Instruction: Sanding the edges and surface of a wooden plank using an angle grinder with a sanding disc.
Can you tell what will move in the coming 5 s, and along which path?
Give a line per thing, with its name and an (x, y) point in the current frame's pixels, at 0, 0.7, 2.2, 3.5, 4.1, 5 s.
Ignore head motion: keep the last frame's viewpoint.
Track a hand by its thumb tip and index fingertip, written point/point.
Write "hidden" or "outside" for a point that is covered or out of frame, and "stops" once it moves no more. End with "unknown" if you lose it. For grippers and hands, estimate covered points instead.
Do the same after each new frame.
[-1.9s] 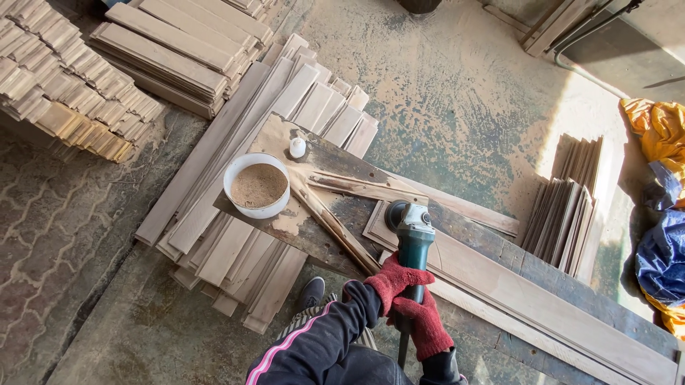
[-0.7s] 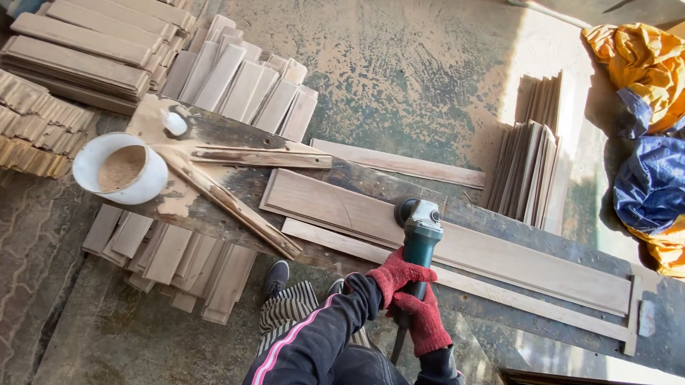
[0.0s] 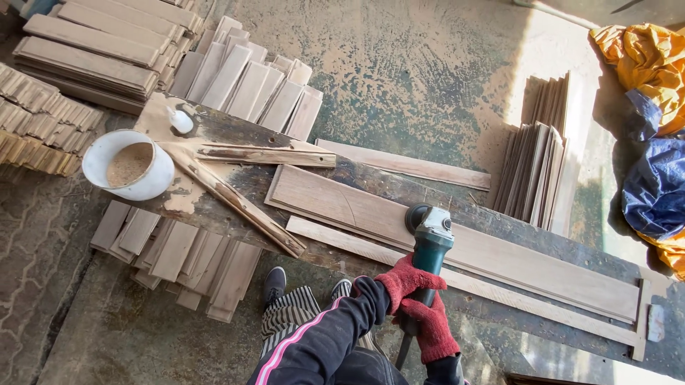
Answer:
teal angle grinder: (429, 251) (371, 241) (369, 241) (349, 227) (359, 230) (308, 216)
left hand: (440, 287)/(433, 263) (377, 276)/(376, 254) (377, 274)/(376, 255) (362, 253)/(358, 243) (372, 256)/(368, 246) (324, 236)/(319, 227)
right hand: (406, 304)/(411, 284) (352, 297)/(356, 281) (351, 293)/(355, 276) (340, 281)/(343, 268) (350, 282)/(351, 273) (307, 268)/(310, 256)

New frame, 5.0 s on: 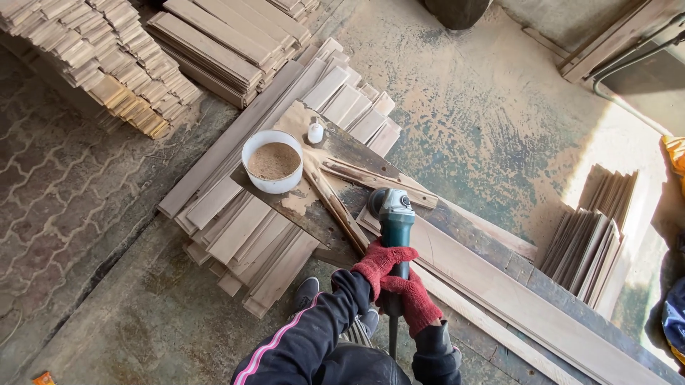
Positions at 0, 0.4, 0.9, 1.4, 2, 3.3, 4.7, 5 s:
teal angle grinder: (396, 232) (409, 236) (417, 245) (391, 241) (393, 239) (405, 228) (410, 240) (396, 229)
left hand: (410, 255)/(401, 245) (424, 262)/(415, 252) (433, 274)/(424, 263) (409, 266)/(398, 254) (412, 264)/(400, 253) (422, 253)/(411, 242) (426, 268)/(416, 255) (414, 255)/(400, 243)
right hand: (386, 281)/(385, 270) (396, 285)/(395, 273) (402, 295)/(401, 285) (382, 295)/(383, 281) (385, 292)/(386, 280) (396, 278)/(395, 272) (398, 290)/(397, 281) (390, 281)/(390, 272)

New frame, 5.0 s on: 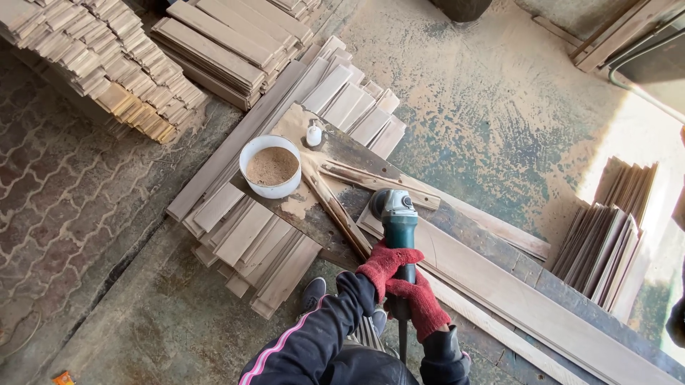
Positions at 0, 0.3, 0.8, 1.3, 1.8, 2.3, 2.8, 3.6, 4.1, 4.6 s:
teal angle grinder: (399, 232) (456, 262) (470, 275) (427, 249) (421, 248) (500, 292) (498, 294) (398, 256) (419, 268) (510, 327)
left hand: (418, 258)/(404, 246) (466, 293)/(456, 279) (481, 304)/(467, 291) (440, 277)/(430, 265) (436, 274)/(428, 265) (514, 324)/(498, 309) (512, 325)/(496, 311) (412, 284)/(406, 271) (433, 300)/(424, 286) (521, 363)/(507, 346)
right hand: (393, 284)/(393, 275) (430, 306)/(428, 297) (442, 312)/(435, 309) (406, 293)/(405, 286) (407, 297)/(405, 289) (472, 329)/(462, 324) (471, 333)/(461, 328) (383, 306)/(383, 297) (401, 320)/(400, 311) (476, 364)/(465, 355)

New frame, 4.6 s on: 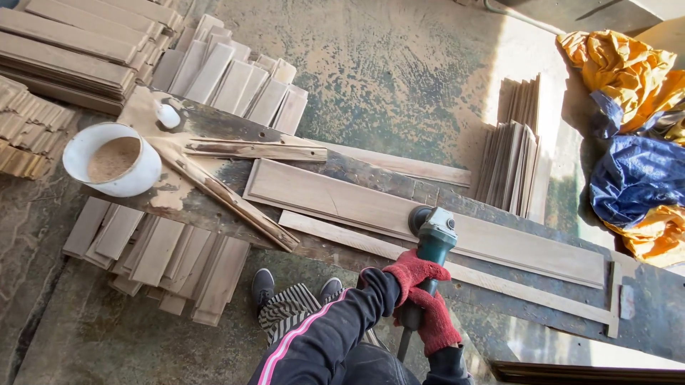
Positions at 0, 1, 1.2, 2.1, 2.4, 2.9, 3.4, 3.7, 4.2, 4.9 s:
teal angle grinder: (431, 249) (335, 232) (361, 234) (357, 234) (391, 238) (370, 231) (433, 249) (412, 245) (342, 236) (325, 233)
left hand: (443, 276)/(434, 266) (353, 256)/(348, 245) (377, 261)/(371, 250) (375, 261)/(367, 248) (404, 266)/(396, 254) (388, 258)/(380, 247) (446, 276)/(436, 266) (426, 274)/(416, 261) (358, 263)/(352, 252) (340, 259)/(335, 247)
right hand: (413, 293)/(405, 289) (329, 287)/(331, 275) (350, 286)/(350, 279) (351, 289)/(352, 276) (376, 288)/(371, 281) (362, 285)/(362, 272) (413, 295)/(408, 288) (395, 294)/(391, 287) (333, 291)/(335, 281) (318, 288)/(322, 278)

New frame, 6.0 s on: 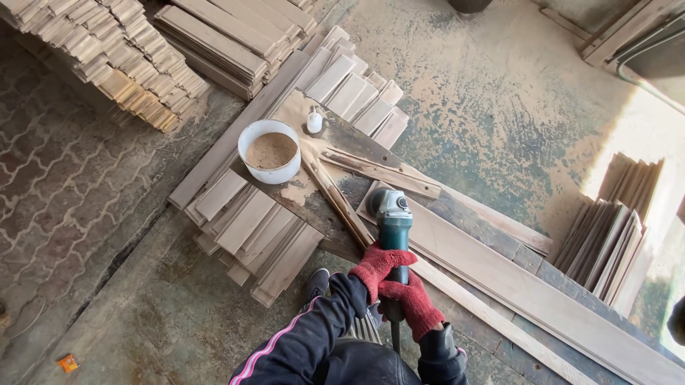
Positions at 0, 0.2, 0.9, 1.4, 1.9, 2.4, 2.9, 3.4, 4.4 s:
teal angle grinder: (393, 232) (402, 235) (402, 245) (423, 252) (401, 234) (485, 276) (428, 236) (417, 228) (506, 277)
left hand: (412, 260)/(404, 251) (419, 264)/(412, 252) (420, 275)/(409, 262) (436, 284)/(427, 268) (418, 261)/(411, 253) (496, 304)/(483, 291) (442, 262)/(433, 252) (428, 250)/(414, 240) (518, 305)/(505, 292)
right hand: (385, 286)/(385, 279) (391, 288)/(391, 280) (390, 299)/(392, 288) (403, 303)/(402, 294) (389, 287)/(389, 272) (453, 308)/(445, 303) (410, 280)/(407, 274) (400, 272)/(406, 270) (481, 312)/(472, 305)

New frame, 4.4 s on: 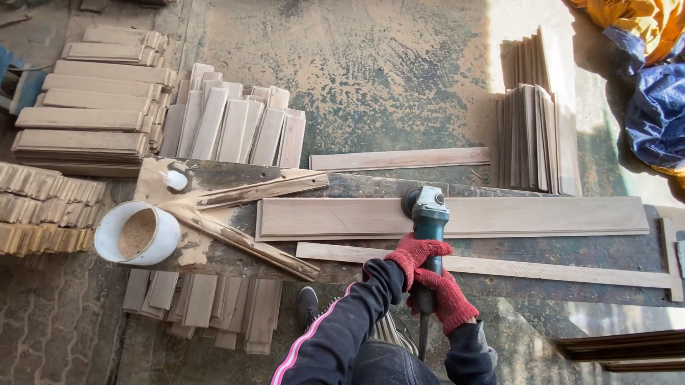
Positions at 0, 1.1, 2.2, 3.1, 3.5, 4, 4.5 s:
teal angle grinder: (428, 230) (325, 256) (250, 295) (387, 265) (378, 258) (315, 247) (336, 245)
long wide wooden plank: (455, 217) (455, 217) (432, 239) (444, 248) stops
left hand: (445, 251)/(436, 242) (346, 272)/(346, 268) (282, 309)/(285, 288) (400, 293)/(395, 278) (390, 287)/(386, 271) (331, 271)/(329, 261) (352, 269)/(350, 259)
right hand: (420, 274)/(415, 270) (401, 234)/(418, 224) (438, 240)/(459, 222) (381, 322)/(386, 312) (369, 317)/(377, 304) (312, 306)/(323, 288) (331, 302)/(339, 284)

